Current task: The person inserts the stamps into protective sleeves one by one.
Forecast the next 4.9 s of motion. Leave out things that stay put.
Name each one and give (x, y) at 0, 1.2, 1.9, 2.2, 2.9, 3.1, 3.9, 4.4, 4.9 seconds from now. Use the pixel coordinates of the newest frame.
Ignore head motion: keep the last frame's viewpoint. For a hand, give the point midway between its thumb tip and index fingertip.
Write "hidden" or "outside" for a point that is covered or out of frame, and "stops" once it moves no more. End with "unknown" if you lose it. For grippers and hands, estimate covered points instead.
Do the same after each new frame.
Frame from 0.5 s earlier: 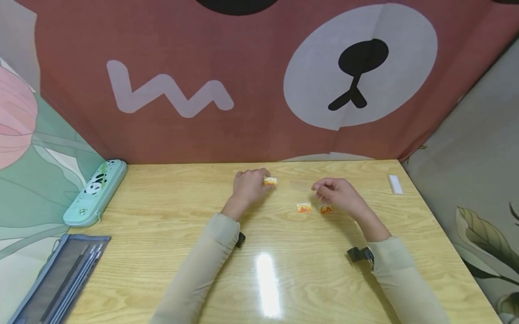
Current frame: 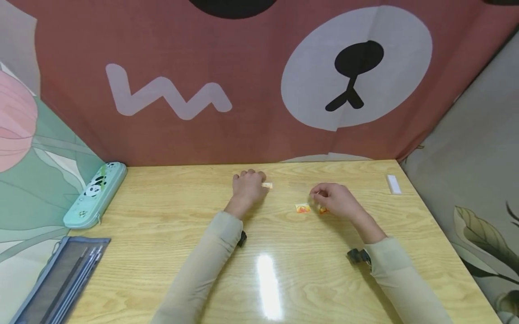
yellow-orange postage stamp: (303, 209) (303, 209) (303, 209) (301, 208) (301, 209) (303, 205) (297, 176) (292, 176) (291, 176)
clear plastic stamp sleeve: hidden (298, 188) (299, 188) (299, 188) (299, 189) (298, 189) (277, 174) (273, 183) (270, 181)
left hand: (271, 184) (296, 183) (297, 187) (297, 187) (296, 189) (294, 187) (278, 177) (272, 186) (270, 184)
right hand: (314, 196) (308, 206) (309, 209) (308, 207) (307, 209) (308, 204) (302, 179) (296, 176) (294, 177)

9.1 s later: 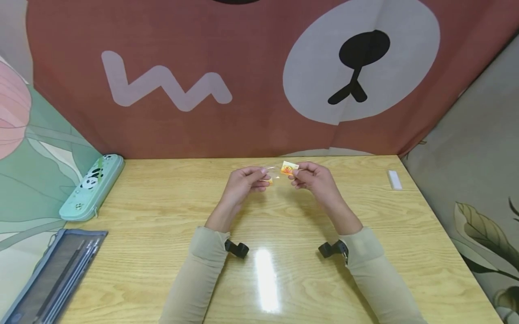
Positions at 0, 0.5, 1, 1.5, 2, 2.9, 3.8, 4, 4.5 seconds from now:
yellow-orange postage stamp: (289, 168) (287, 169) (285, 173) (286, 176) (288, 176) (289, 179) (290, 171) (290, 170) (286, 177)

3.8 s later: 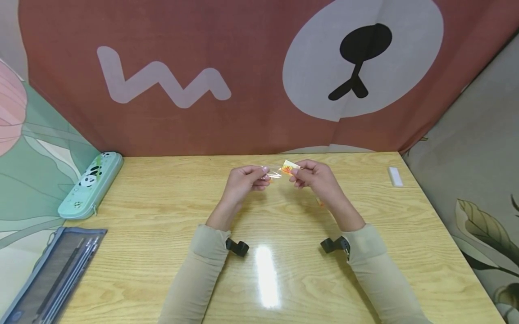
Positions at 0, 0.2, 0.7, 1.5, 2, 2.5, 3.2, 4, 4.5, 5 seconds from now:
yellow-orange postage stamp: (289, 168) (290, 168) (286, 175) (283, 172) (286, 171) (286, 171) (285, 172) (284, 174) stops
left hand: (270, 170) (270, 170) (271, 171) (272, 169) (276, 165) (279, 172) (280, 173) (282, 175) stops

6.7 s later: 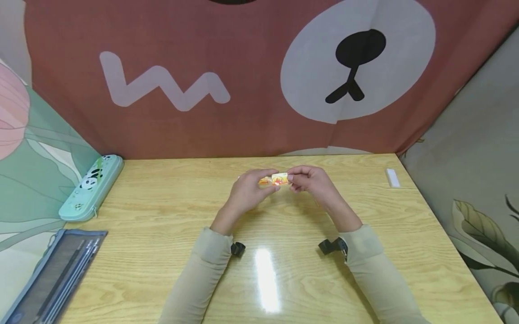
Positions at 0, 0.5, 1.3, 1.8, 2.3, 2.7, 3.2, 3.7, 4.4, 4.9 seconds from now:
yellow-orange postage stamp: (323, 203) (323, 203) (323, 203) (323, 203) (323, 203) (323, 203) (323, 203) (324, 204) (325, 204) (327, 186)
clear plastic stamp sleeve: hidden hidden (321, 181) (321, 181) (321, 181) (321, 181) (321, 181) (321, 181) (323, 183) (305, 168)
left hand: (281, 180) (284, 176) (290, 179) (289, 179) (306, 171) (317, 175) (321, 179) (322, 181) (319, 182) (307, 169)
right hand: (290, 176) (308, 172) (332, 185) (333, 188) (335, 191) (331, 198) (328, 202) (329, 203) (330, 204) (330, 187)

